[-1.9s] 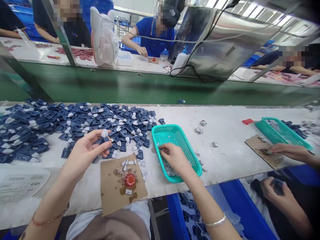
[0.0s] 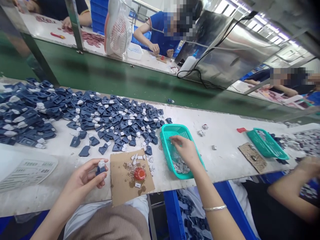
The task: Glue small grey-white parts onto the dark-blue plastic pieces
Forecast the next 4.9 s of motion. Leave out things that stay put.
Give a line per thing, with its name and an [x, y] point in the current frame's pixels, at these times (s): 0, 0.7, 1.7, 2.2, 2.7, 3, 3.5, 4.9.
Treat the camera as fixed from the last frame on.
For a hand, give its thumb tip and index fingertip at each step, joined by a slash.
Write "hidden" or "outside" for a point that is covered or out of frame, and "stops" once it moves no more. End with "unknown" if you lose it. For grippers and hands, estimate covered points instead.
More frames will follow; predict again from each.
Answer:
dark-blue plastic piece with white tip: [101, 168] [107, 174] [122, 179] [131, 179] [127, 181] [127, 182] [124, 183] [94, 73]
small grey-white part: hidden [173, 142] [139, 173] [138, 178] [132, 182] [132, 183] hidden hidden
left hand: [108, 170]/[108, 161] [107, 171]/[112, 165] [122, 181]/[121, 177] [134, 182]/[128, 178] [131, 182]/[127, 179] [131, 184]/[126, 180] [129, 181]/[126, 176] [105, 70]/[101, 70]
right hand: [174, 140]/[169, 139] [174, 142]/[173, 142] [143, 175]/[139, 174] [139, 179]/[138, 176] [135, 183]/[131, 182] [135, 185]/[130, 182] [137, 203]/[139, 175] [182, 157]/[176, 154]

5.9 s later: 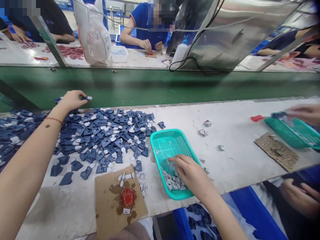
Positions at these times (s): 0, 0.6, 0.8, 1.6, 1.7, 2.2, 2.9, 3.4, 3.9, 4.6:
dark-blue plastic piece with white tip: [87, 98] hidden hidden [75, 224] [73, 226] outside outside outside outside outside
small grey-white part: hidden hidden hidden [119, 201] [120, 202] [109, 214] [99, 221] [98, 226] [93, 233] outside
left hand: [88, 102]/[87, 99] [85, 110]/[81, 106] [85, 144]/[85, 132] [95, 216]/[92, 207] [95, 217]/[93, 208] [100, 223]/[98, 213] [98, 225]/[96, 220] [97, 227]/[97, 217] [89, 234]/[95, 216] outside/[92, 233]
right hand: [175, 163]/[167, 161] [170, 165]/[168, 164] [170, 165]/[168, 165] [122, 202]/[121, 203] [121, 201]/[120, 203] [109, 216]/[111, 214] [100, 224]/[99, 222] [100, 231]/[96, 219] outside/[89, 232] outside

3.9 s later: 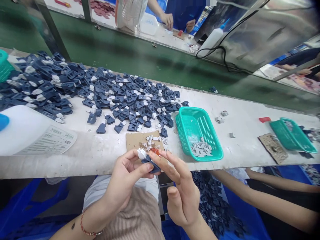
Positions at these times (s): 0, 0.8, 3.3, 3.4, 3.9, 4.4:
dark-blue plastic piece with white tip: [149, 161] [149, 164] hidden hidden [83, 64] [83, 64]
dark-blue plastic piece with white tip: [214, 90] [214, 90] [214, 90] [214, 90] [218, 69] [315, 24]
left hand: [154, 161]/[152, 153] [163, 167]/[158, 161] unknown
right hand: [168, 189]/[168, 153] [195, 187]/[178, 157] [195, 144]/[192, 146] [195, 145]/[192, 147] [204, 138]/[194, 139] [198, 138]/[194, 136]

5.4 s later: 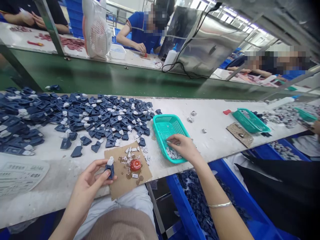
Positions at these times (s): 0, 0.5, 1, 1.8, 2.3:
dark-blue plastic piece with white tip: [110, 168] [109, 173] [111, 175] [125, 166] [123, 166]
small grey-white part: hidden [164, 141] [135, 162] [137, 161] [133, 167]
left hand: [112, 167]/[108, 162] [113, 173]/[112, 166] [116, 176]/[115, 173] [132, 169]/[128, 165] [132, 170]/[126, 167]
right hand: [169, 142]/[167, 141] [164, 143]/[163, 144] [137, 162]/[135, 165] [136, 163]/[137, 161] [133, 168]/[133, 168]

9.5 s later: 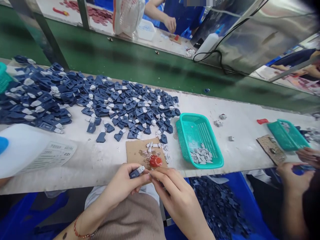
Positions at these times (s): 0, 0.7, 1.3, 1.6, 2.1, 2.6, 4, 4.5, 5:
dark-blue plastic piece with white tip: [137, 172] [137, 167] [141, 164] [142, 164] [150, 165] [153, 167] [160, 170] [156, 155] [139, 110]
small grey-white part: [150, 173] [158, 160] [158, 160] [158, 161] [164, 164] [158, 168] [167, 172] [165, 155] hidden
left hand: [153, 173]/[149, 178] [139, 165]/[143, 163] [143, 166]/[143, 163] [145, 166]/[143, 163] [153, 167]/[150, 163] [157, 172]/[153, 167] [166, 174]/[162, 169] [162, 158]/[168, 153] [138, 73]/[136, 71]
right hand: [155, 181]/[148, 173] [162, 162]/[160, 162] [161, 162]/[159, 162] [161, 162]/[159, 162] [165, 165]/[164, 163] [160, 170]/[158, 167] [166, 158]/[149, 154] [198, 151]/[185, 148] [203, 150]/[198, 150]

